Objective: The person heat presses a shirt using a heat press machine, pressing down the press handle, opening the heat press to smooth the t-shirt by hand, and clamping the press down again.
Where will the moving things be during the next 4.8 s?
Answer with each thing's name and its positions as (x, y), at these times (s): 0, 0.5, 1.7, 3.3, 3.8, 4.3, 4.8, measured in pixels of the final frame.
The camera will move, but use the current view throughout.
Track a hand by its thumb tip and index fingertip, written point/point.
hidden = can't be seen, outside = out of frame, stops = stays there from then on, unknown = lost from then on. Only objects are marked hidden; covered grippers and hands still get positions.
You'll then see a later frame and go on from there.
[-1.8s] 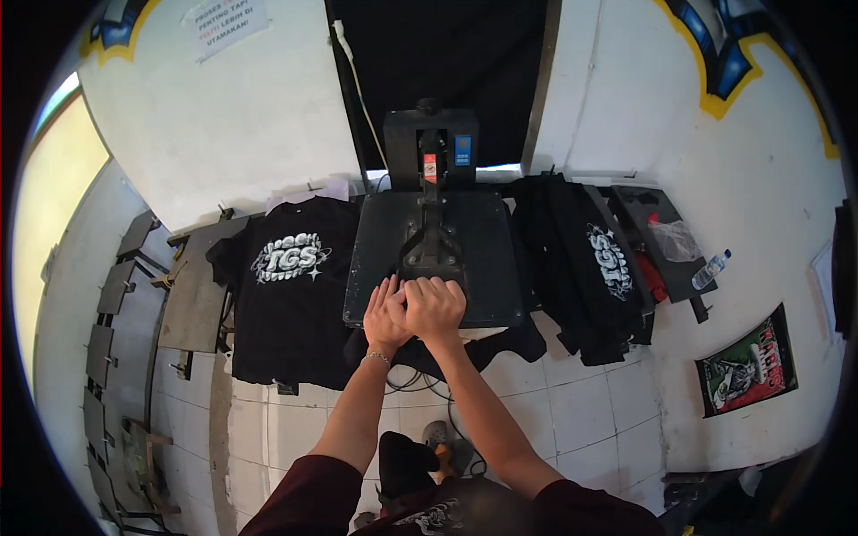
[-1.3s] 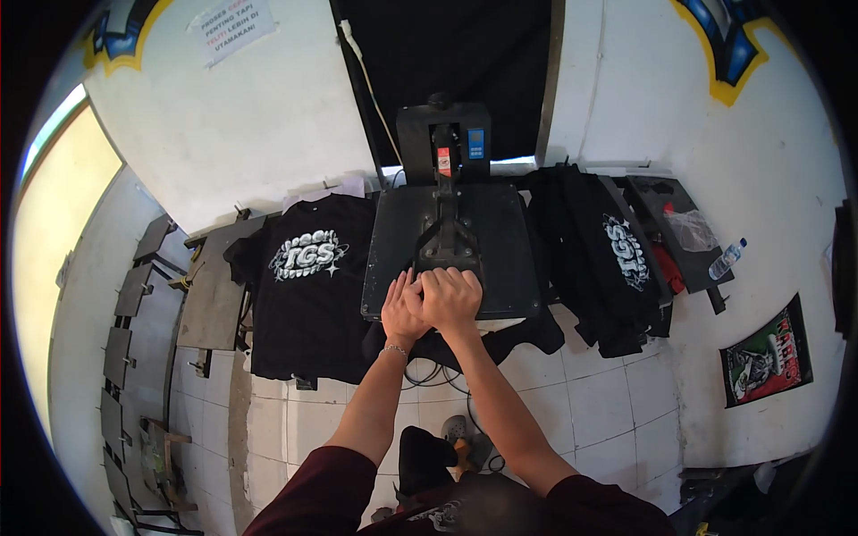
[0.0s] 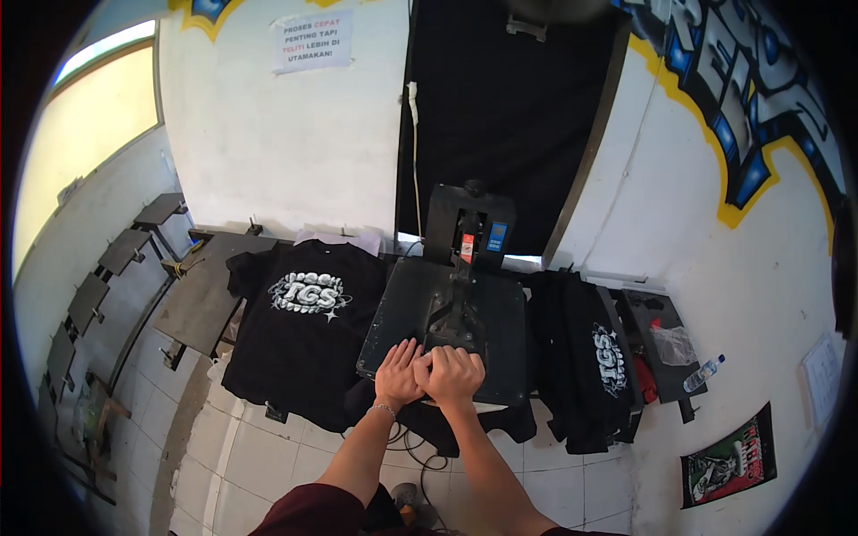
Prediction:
black heat press lid with handle: (452, 324) (450, 324) (460, 324) (480, 247) (474, 250) (468, 253) (462, 256)
left hand: (427, 371)/(421, 347) (426, 370)/(420, 346) (430, 363)/(424, 340) (463, 223)/(438, 228) unknown
right hand: (431, 351)/(437, 363) (430, 351)/(438, 362) (438, 314)/(446, 333) (513, 374)/(489, 380) unknown

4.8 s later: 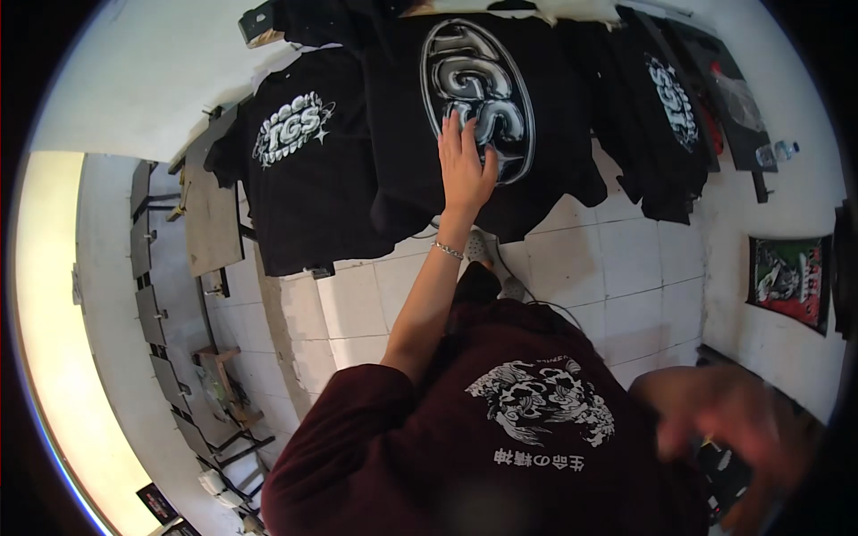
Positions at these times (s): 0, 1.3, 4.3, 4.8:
left hand: (488, 149)/(471, 120) (467, 100)/(442, 78) unknown
right hand: (609, 477)/(580, 469) (489, 97)/(497, 81) unknown

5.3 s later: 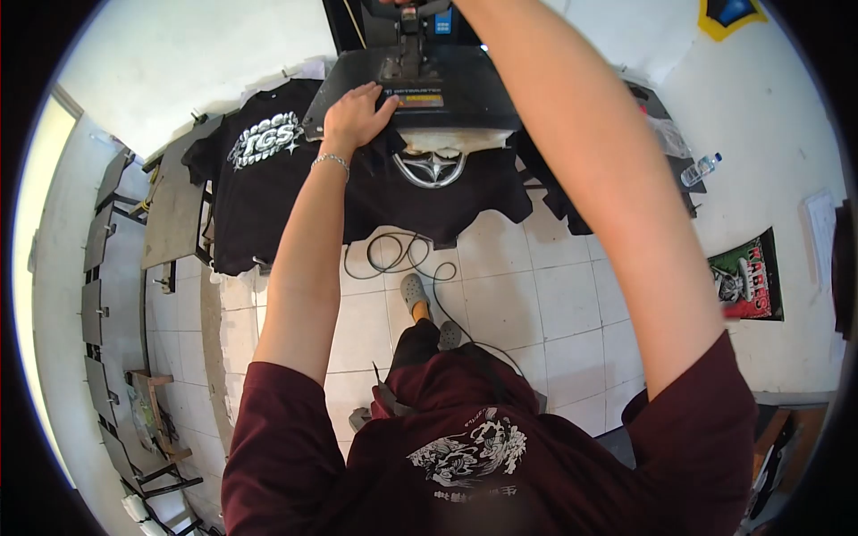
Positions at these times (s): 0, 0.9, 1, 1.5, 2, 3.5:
black heat press lid with handle: (416, 91) (410, 99) (411, 99) (412, 95) (421, 94) (399, 98)
left hand: (393, 100)/(376, 89) (386, 142)/(381, 126) (390, 145)/(382, 129) (394, 145)/(382, 121) (394, 144)/(380, 122) (386, 150)/(380, 127)
right hand: outside/(382, 6) (375, 62)/(389, 90) (377, 77)/(392, 106) (382, 112)/(391, 127) (382, 106)/(393, 124) (393, 125)/(400, 121)

